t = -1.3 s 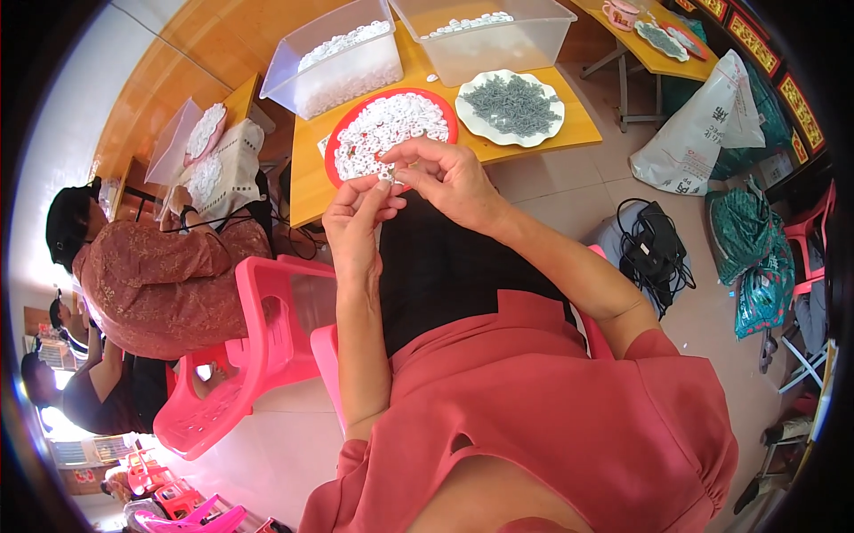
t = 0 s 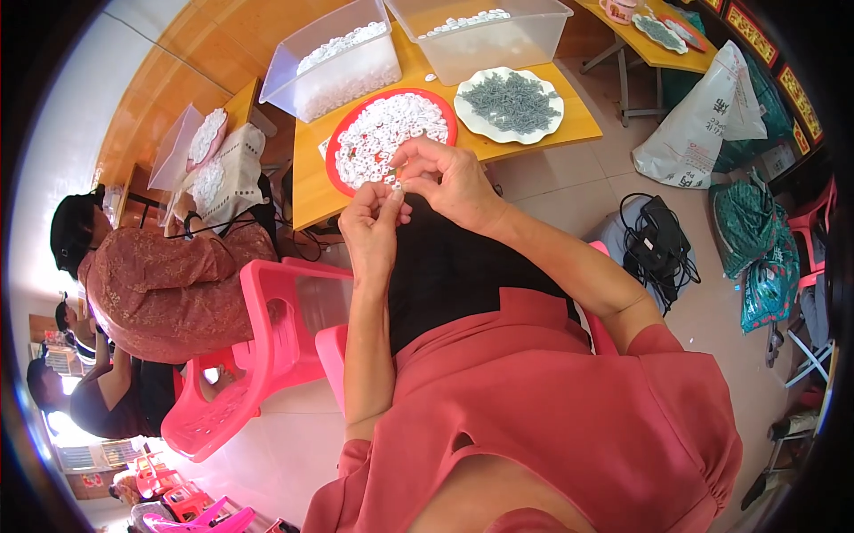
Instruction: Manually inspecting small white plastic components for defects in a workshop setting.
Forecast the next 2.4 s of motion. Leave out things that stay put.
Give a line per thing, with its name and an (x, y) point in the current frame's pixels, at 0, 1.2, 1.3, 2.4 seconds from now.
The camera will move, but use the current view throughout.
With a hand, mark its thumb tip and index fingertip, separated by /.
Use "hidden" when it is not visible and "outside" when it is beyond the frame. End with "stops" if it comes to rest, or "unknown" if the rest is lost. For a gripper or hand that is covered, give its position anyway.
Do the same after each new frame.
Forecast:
small white plastic component: (396, 187) (351, 209) (353, 212) (328, 221)
left hand: (399, 201)/(403, 206) (354, 224)/(359, 225) (356, 227)/(360, 229) (331, 239)/(335, 234)
right hand: (410, 192)/(404, 177) (411, 142)/(410, 142) (411, 147)/(408, 143) (351, 214)/(342, 207)

